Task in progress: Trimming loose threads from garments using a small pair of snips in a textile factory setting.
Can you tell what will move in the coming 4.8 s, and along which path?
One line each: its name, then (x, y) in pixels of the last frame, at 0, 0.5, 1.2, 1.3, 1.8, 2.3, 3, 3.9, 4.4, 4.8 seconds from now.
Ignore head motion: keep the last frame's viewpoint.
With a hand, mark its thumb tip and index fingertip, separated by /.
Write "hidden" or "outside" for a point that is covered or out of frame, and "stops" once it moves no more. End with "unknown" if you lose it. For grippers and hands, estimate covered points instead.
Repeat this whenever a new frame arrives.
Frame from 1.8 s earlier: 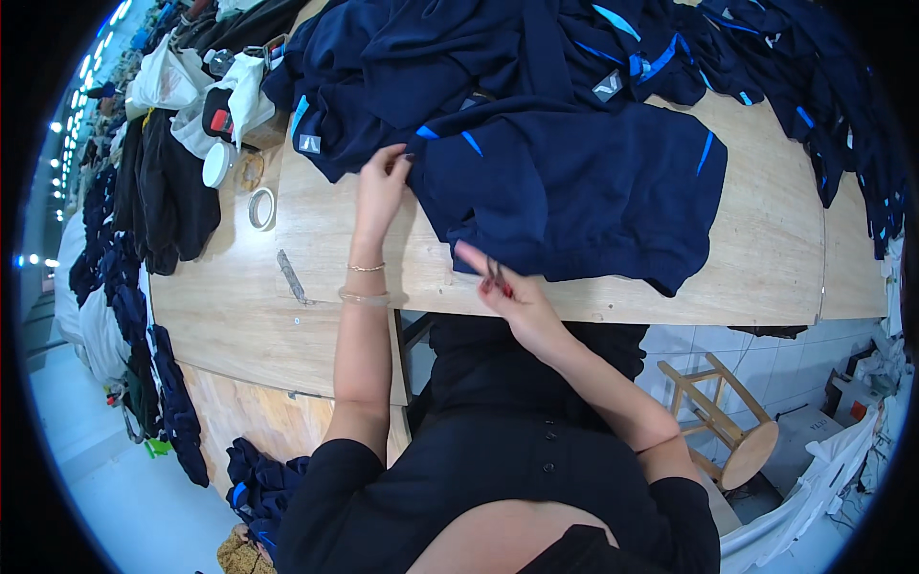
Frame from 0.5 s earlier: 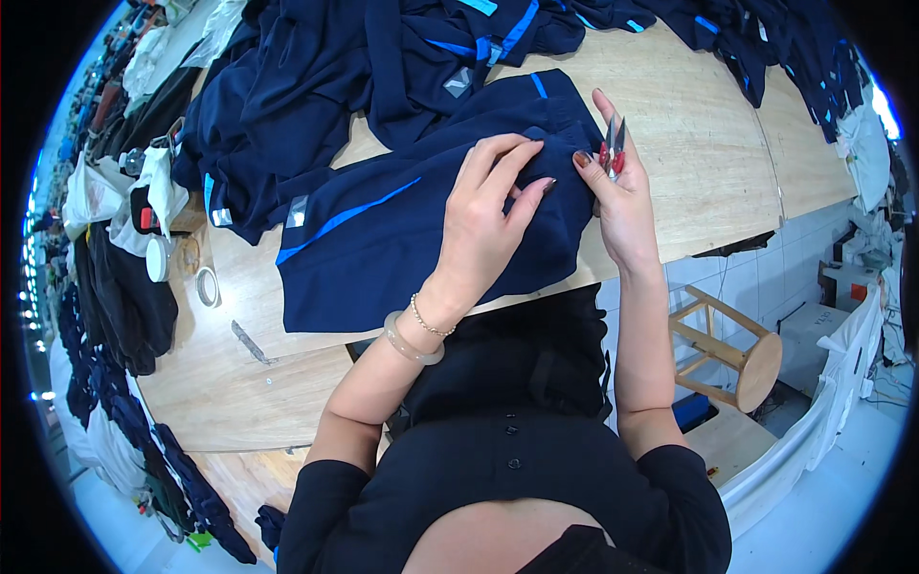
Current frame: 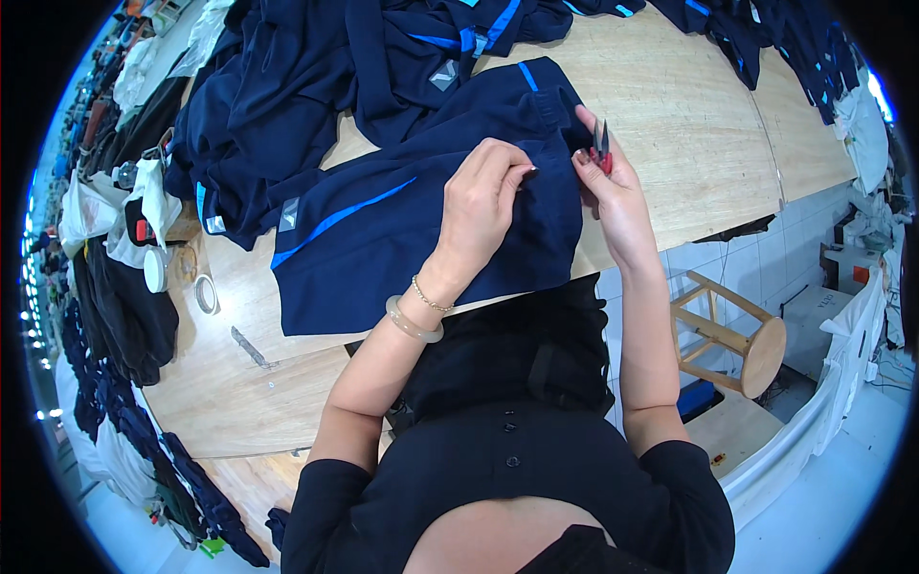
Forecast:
red-handled thread snips: (602, 151) (592, 167) (564, 169) (564, 169) (567, 170) (531, 149) (531, 159) (481, 195) (485, 192) (482, 201)
left hand: (518, 164)/(520, 164) (505, 150)/(507, 148) (508, 143)/(511, 142) (510, 143)/(512, 142) (501, 144)/(504, 146) (376, 203)/(367, 178) (460, 212)/(456, 210) (446, 194)/(448, 196) stops
right hand: (579, 154)/(585, 112) (581, 174)/(594, 162) (557, 176)/(569, 166) (556, 175)/(568, 166) (561, 174)/(575, 162) (529, 155)/(525, 150) (530, 162)/(525, 153) (485, 201)/(485, 187) (489, 200)/(488, 184) (488, 209)/(487, 193)

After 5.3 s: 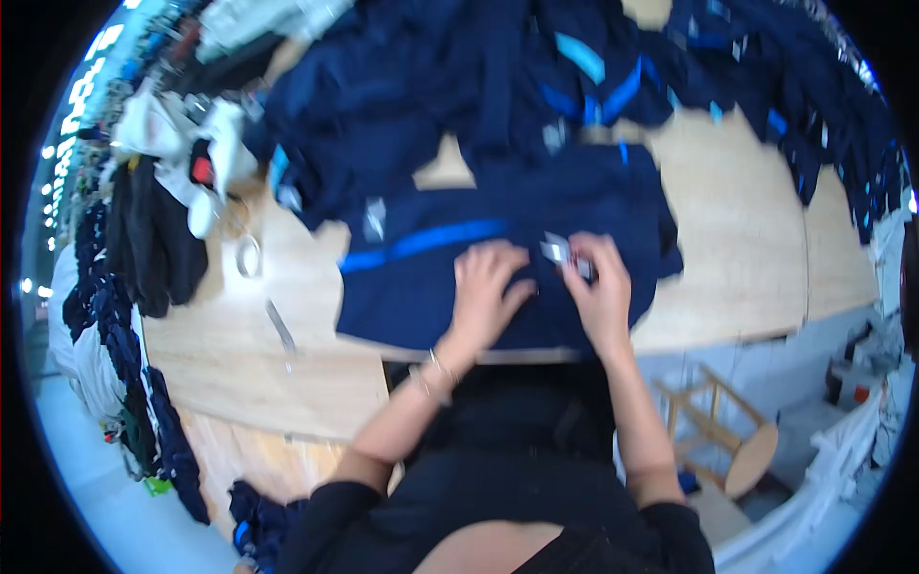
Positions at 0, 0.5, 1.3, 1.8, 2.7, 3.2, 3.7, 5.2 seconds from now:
red-handled thread snips: (567, 257) (582, 259) (580, 262) (560, 276) stops
left hand: (528, 288)/(523, 262) (533, 282)/(527, 268) (515, 273)/(511, 262) (521, 283)/(516, 269) stops
right hand: (565, 268)/(574, 249) (575, 268)/(585, 251) (573, 277)/(587, 253) (559, 290)/(568, 267) stops

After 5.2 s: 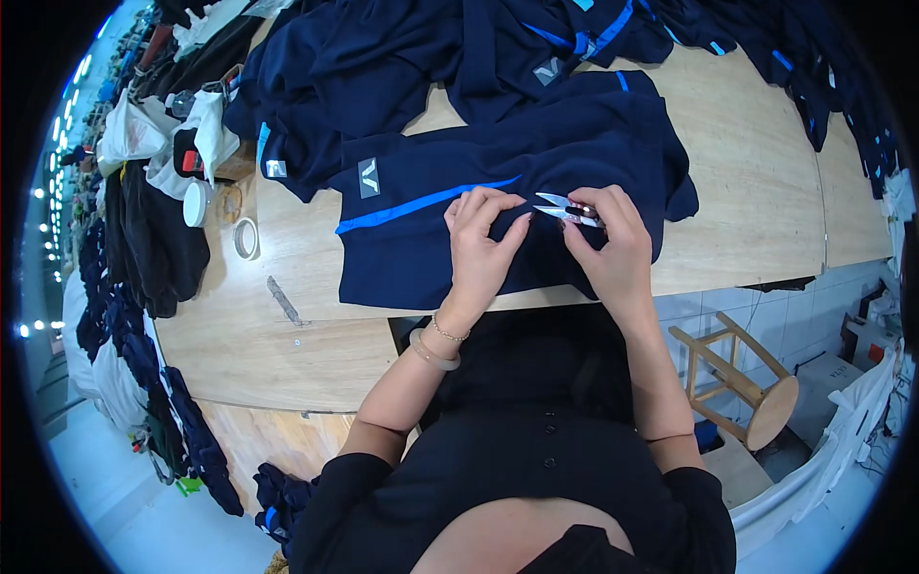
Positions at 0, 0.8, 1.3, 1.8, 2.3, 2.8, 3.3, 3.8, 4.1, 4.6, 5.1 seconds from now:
navy shorts with blue stripe: (514, 201) (503, 196) (506, 188) (511, 189) (512, 183) (500, 201) (507, 204) (510, 203) (508, 206) (507, 203) (516, 204)
red-handled thread snips: (569, 210) (548, 218) (527, 209) (535, 205) (526, 208) (584, 193) (586, 195) (568, 207) (566, 213) (561, 214) (590, 167)
left hand: (530, 221)/(522, 208) (530, 222)/(523, 210) (528, 222)/(524, 211) (534, 225)/(528, 206) (521, 214)/(521, 204) (530, 207)/(523, 205) (524, 213)/(523, 215) (511, 199)/(513, 202) (515, 202)/(515, 205) (513, 206)/(513, 208) (534, 199)/(529, 195)
right hand: (570, 224)/(577, 203) (549, 217)/(545, 204) (541, 213)/(538, 205) (544, 214)/(544, 206) (538, 218)/(537, 206) (566, 202)/(579, 194) (572, 201)/(585, 192) (572, 215)/(587, 205) (572, 219)/(584, 210) (571, 221)/(581, 210) (590, 177)/(590, 173)

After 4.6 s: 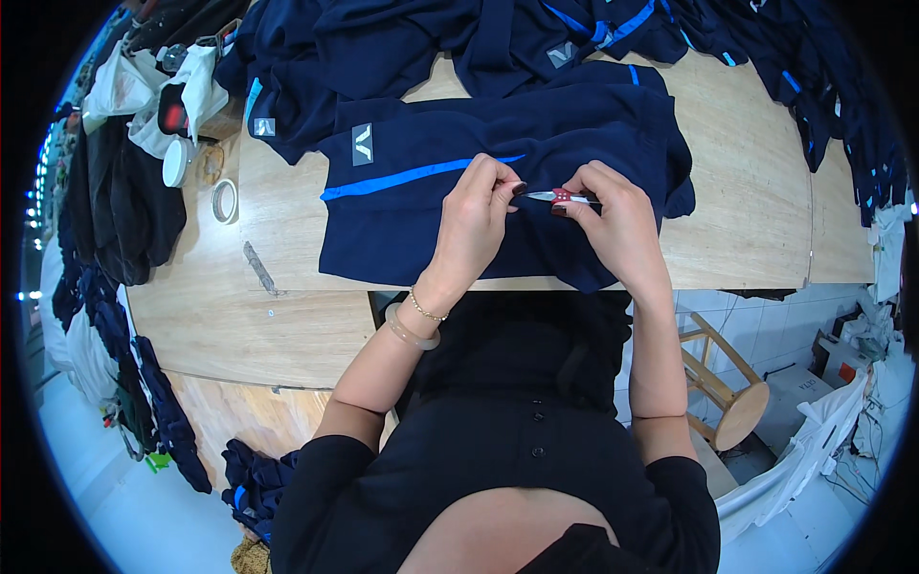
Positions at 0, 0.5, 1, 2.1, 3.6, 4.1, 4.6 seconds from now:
red-handled thread snips: (559, 197) (590, 154) (582, 164) (585, 180) (578, 168) (588, 176) (580, 171)
left hand: (510, 184)/(509, 186) (530, 180)/(524, 175) (465, 106)/(471, 122) unknown
right hand: (568, 205)/(579, 195) (589, 164)/(589, 160) (576, 170)/(586, 164) (574, 187)/(588, 179) (573, 178)/(588, 167) stops

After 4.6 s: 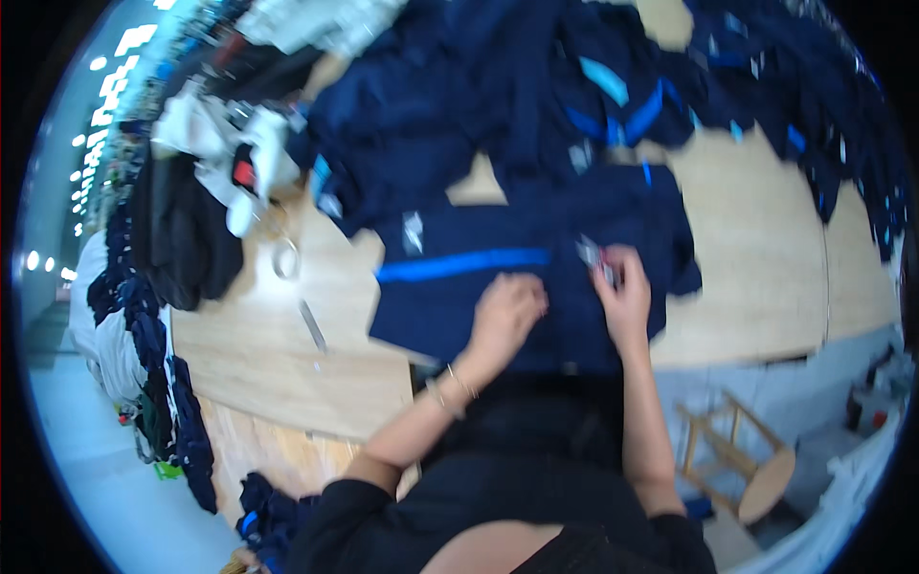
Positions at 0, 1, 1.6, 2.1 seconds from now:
left hand: (538, 309)/(537, 300) (510, 287)/(507, 291) (553, 332)/(549, 325) (550, 280)/(546, 272)

